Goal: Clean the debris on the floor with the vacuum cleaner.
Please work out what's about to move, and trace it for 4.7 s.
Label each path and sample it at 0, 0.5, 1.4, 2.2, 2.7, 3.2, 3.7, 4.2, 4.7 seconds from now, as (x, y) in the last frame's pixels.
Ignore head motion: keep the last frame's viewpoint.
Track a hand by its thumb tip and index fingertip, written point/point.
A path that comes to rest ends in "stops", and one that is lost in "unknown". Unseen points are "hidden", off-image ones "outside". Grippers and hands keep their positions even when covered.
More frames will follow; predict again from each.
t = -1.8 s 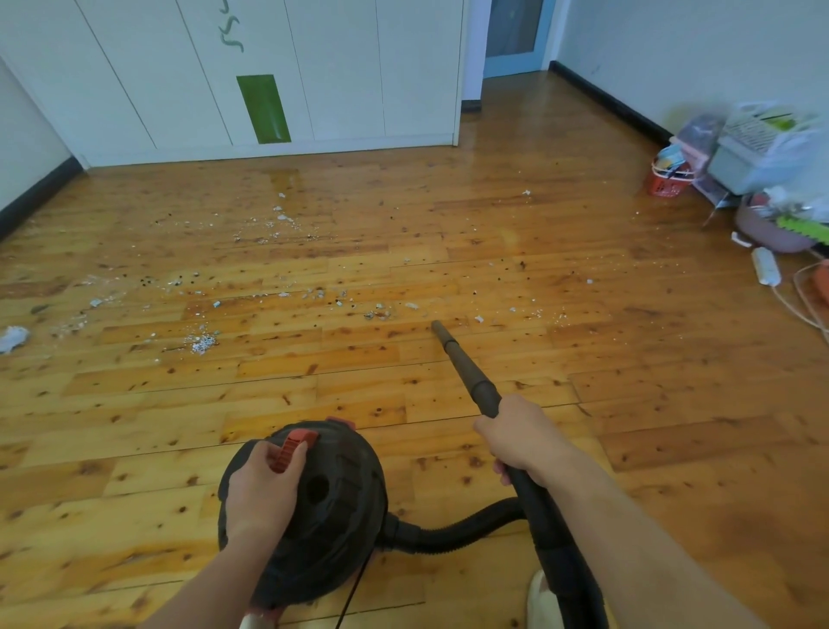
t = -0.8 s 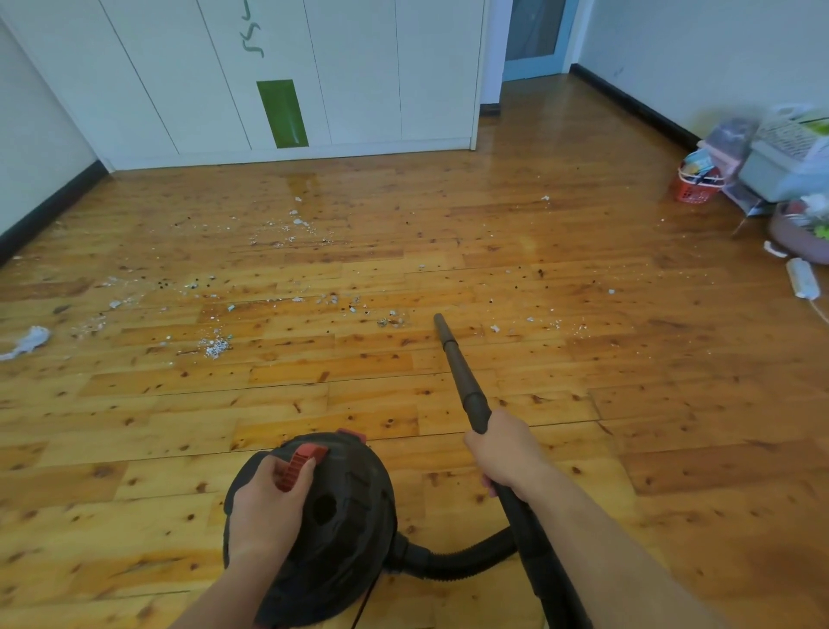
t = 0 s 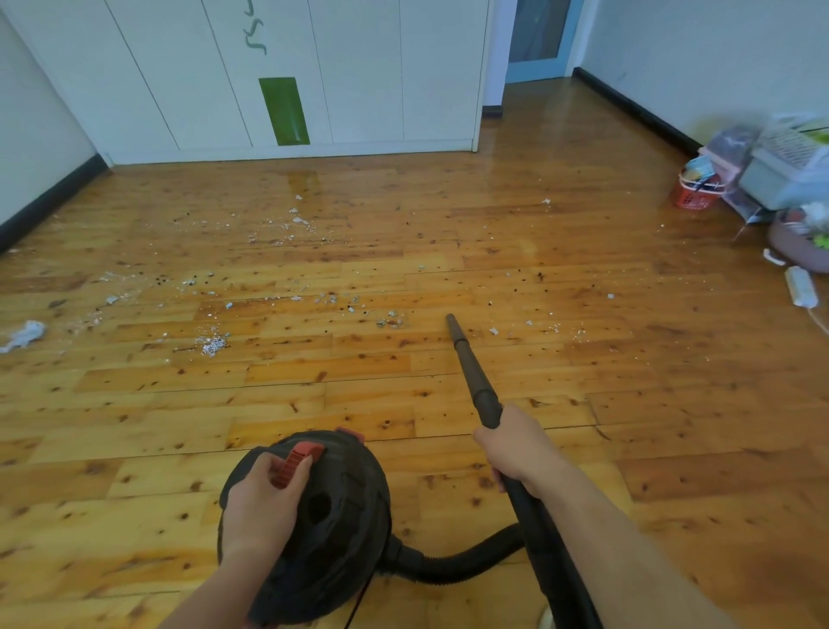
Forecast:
black vacuum wand with hose: (486, 399) (459, 417) (442, 415) (447, 403) (423, 405) (419, 401) (423, 400) (429, 395) (412, 400)
right hand: (480, 431)/(486, 425) (457, 450)/(464, 441) (444, 446)/(456, 424) (445, 435)/(456, 428) (419, 437)/(437, 402) (422, 430)/(435, 413) (421, 433)/(435, 412) (430, 423)/(440, 417) (413, 432)/(420, 417)

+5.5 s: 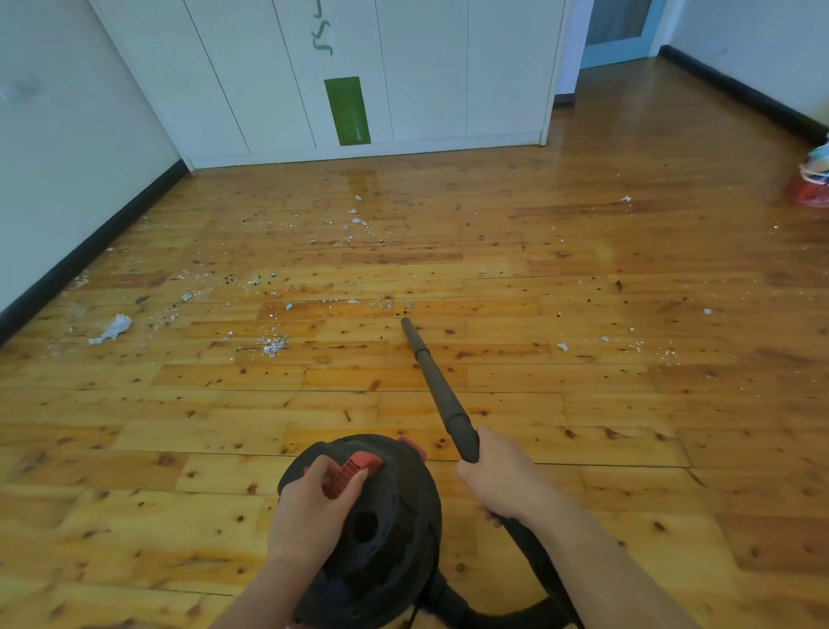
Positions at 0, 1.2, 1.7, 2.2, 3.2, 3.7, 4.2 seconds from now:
black vacuum cleaner canister with red handle: (363, 532) (392, 512) (395, 547) (402, 538) (403, 531) (403, 521) (390, 499)
black vacuum wand with hose: (457, 423) (516, 371) (518, 357) (524, 343) (527, 346) (500, 365) (449, 367)
left hand: (361, 470)/(343, 485) (384, 466)/(372, 465) (375, 498)/(377, 494) (376, 501)/(371, 492) (377, 461)/(397, 485) (370, 449)/(393, 470) (359, 434)/(382, 455)
right hand: (462, 461)/(465, 444) (545, 411)/(549, 400) (547, 387)/(549, 371) (553, 354)/(569, 349) (562, 366)/(572, 354) (533, 383)/(541, 372) (481, 388)/(486, 374)

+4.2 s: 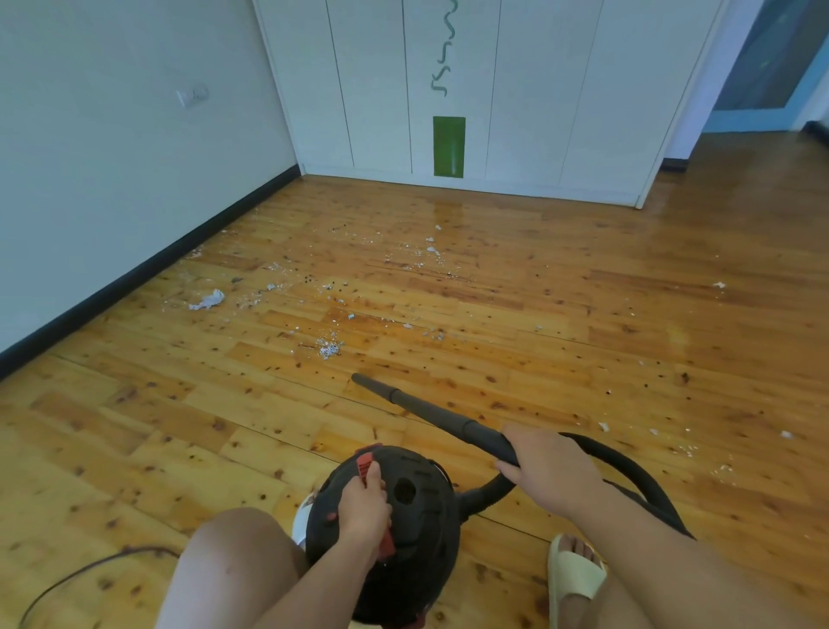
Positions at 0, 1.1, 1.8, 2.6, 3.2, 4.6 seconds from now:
black vacuum cleaner canister with red handle: (385, 532) (380, 488) (402, 493) (402, 491) (400, 463) (403, 445)
black vacuum wand with hose: (466, 429) (428, 396) (511, 393) (508, 404) (475, 385) (443, 368)
left hand: (373, 464)/(389, 489) (363, 429)/(369, 448) (400, 438)/(404, 456) (403, 433)/(407, 453) (400, 411)/(404, 429) (401, 399)/(404, 414)
right hand: (490, 458)/(500, 445) (447, 420)/(453, 407) (528, 417)/(535, 408) (512, 431)/(526, 424) (482, 411)/(494, 403) (441, 389)/(455, 372)

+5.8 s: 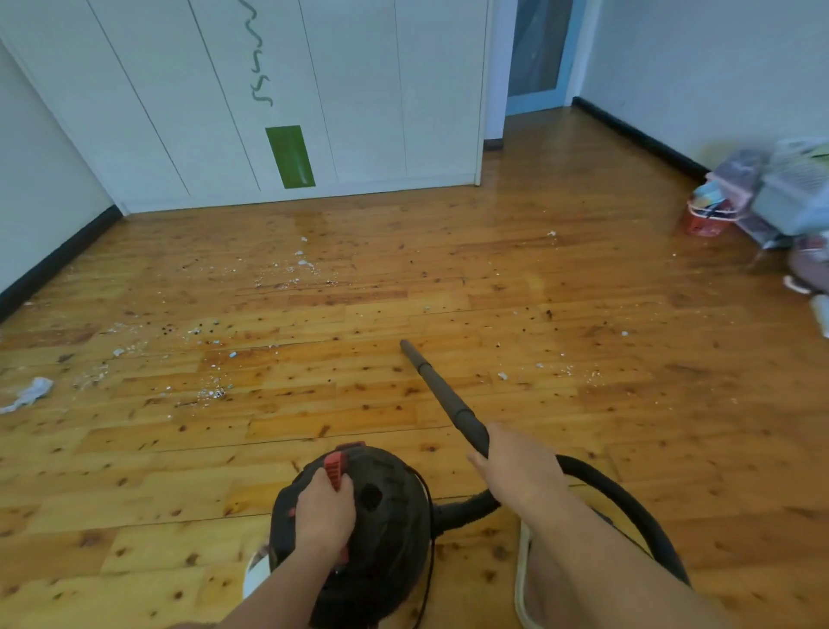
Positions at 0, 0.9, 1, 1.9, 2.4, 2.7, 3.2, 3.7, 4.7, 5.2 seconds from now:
black vacuum cleaner canister with red handle: (354, 534) (383, 515) (387, 527) (428, 584) (500, 549) (529, 556) (520, 553) (481, 525) (493, 482) (493, 475)
black vacuum wand with hose: (462, 416) (542, 446) (561, 468) (667, 544) (775, 583) outside (772, 553) (651, 492) (584, 425) (616, 418)
left hand: (340, 473)/(347, 488) (382, 457)/(381, 477) (391, 461)/(391, 479) (450, 509)/(437, 529) (528, 479)/(504, 479) (557, 483)/(535, 493) (547, 481)/(530, 492) (488, 457)/(476, 479) (492, 416)/(477, 433) (493, 413)/(483, 433)
right hand: (468, 445)/(480, 434) (547, 472)/(566, 471) (571, 500)/(589, 499) (679, 586)/(704, 601) outside outside (777, 594)/(804, 610) (661, 535)/(681, 537) (590, 452)/(606, 449) (616, 442)/(631, 437)

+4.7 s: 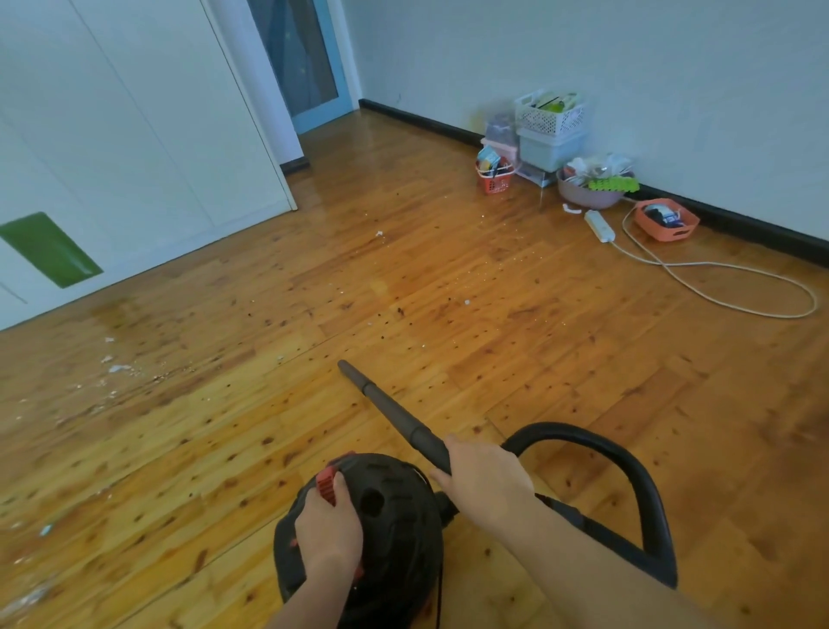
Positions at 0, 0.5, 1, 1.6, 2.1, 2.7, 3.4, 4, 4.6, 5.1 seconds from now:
black vacuum cleaner canister with red handle: (361, 541) (359, 533) (371, 560) (373, 541) (374, 512) (367, 494) (366, 491) (373, 521) (378, 518) (388, 601)
black vacuum wand with hose: (420, 436) (446, 413) (492, 440) (434, 418) (448, 401) (437, 392) (432, 392) (517, 423) (495, 407) (549, 492)
left hand: (335, 472)/(332, 494) (335, 467)/(337, 491) (352, 487)/(350, 512) (353, 479)/(357, 505) (354, 448)/(355, 470) (348, 430)/(352, 452) (349, 429)/(354, 448) (358, 448)/(356, 468) (360, 446)/(360, 467) (375, 532)/(376, 551)
right hand: (431, 463)/(449, 448) (451, 439)/(465, 424) (506, 474)/(524, 469) (442, 446)/(456, 436) (453, 427)/(465, 418) (443, 415)/(455, 403) (440, 415)/(451, 402) (525, 455)/(541, 452) (504, 436)/(516, 427) (567, 536)/(582, 524)

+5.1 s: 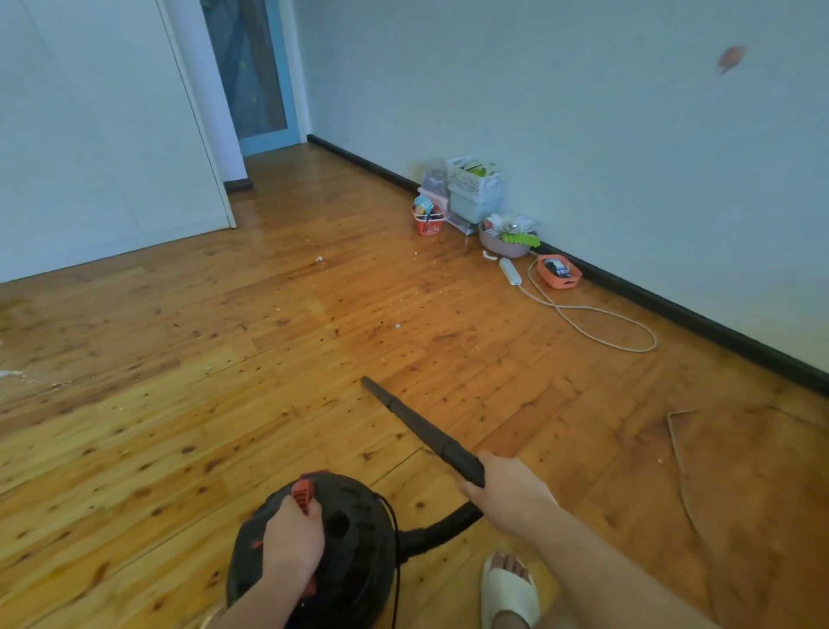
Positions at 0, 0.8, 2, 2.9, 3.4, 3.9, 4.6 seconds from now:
black vacuum cleaner canister with red handle: (316, 555) (344, 498) (379, 485) (397, 400) (399, 384) (395, 372) (408, 349)
black vacuum wand with hose: (451, 450) (472, 403) (527, 404) (492, 340) (477, 319) (455, 311) (502, 282)
left hand: (308, 498)/(308, 515) (339, 452)/(343, 469) (379, 430)/(382, 449) (385, 358)/(388, 370) (388, 347)/(394, 358) (387, 336)/(393, 348) (399, 323)/(406, 330)
right hand: (461, 480)/(472, 473) (482, 425)/(494, 425) (540, 435)/(550, 431) (506, 356)/(512, 354) (488, 334)/(492, 332) (467, 326)/(473, 321) (512, 294)/(519, 296)

